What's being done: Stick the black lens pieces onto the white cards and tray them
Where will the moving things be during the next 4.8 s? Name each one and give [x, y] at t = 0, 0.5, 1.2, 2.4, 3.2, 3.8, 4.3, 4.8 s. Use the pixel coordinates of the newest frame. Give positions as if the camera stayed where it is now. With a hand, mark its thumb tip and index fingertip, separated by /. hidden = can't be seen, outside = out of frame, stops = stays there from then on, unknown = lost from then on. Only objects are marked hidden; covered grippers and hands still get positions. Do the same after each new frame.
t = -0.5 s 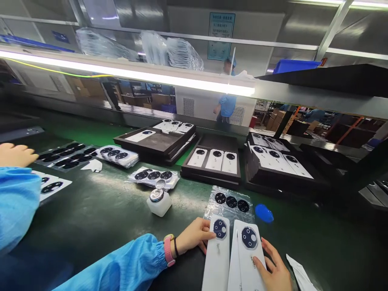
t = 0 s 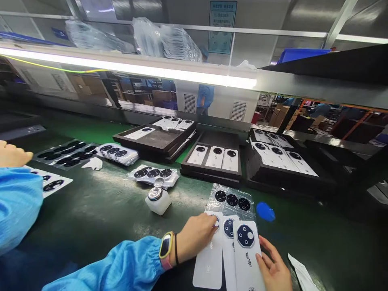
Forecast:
white phone-back card: [249, 257] [261, 256] [255, 242] stops
blue protective film: hidden hidden hidden hidden [253, 233] [255, 243] [266, 211] [265, 209]
left hand: [213, 231]/[214, 231] outside/[245, 276] outside/[259, 280] outside/[277, 286] outside/[276, 285] outside/[276, 285] outside/[275, 287] outside/[276, 290]
right hand: [257, 247]/[254, 236] [266, 247]/[260, 233] [263, 242]/[255, 234] [257, 221]/[253, 226] [257, 222]/[251, 229] [264, 245]/[261, 255] [267, 202]/[270, 209] [274, 204]/[270, 207]

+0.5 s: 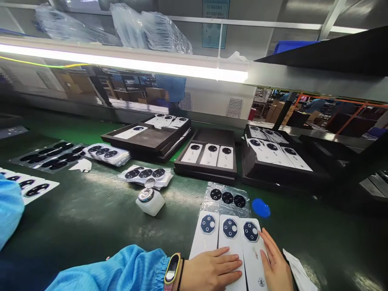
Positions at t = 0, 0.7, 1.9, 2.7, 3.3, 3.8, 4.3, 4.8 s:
white phone-back card: [255, 254] [247, 241] stops
blue protective film: hidden hidden hidden [248, 231] [249, 240] [260, 207] [259, 206] hidden
left hand: outside/[239, 274] outside/[253, 278] outside/[271, 282] outside/[270, 281] outside/[270, 281] outside/[269, 282] outside/[270, 286] outside/[253, 286]
right hand: [261, 244]/[255, 230] [257, 239]/[250, 231] [251, 218]/[248, 224] [251, 220]/[246, 226] [258, 242]/[256, 252] [262, 198]/[265, 205] [268, 201]/[265, 203] [228, 217]/[225, 222]

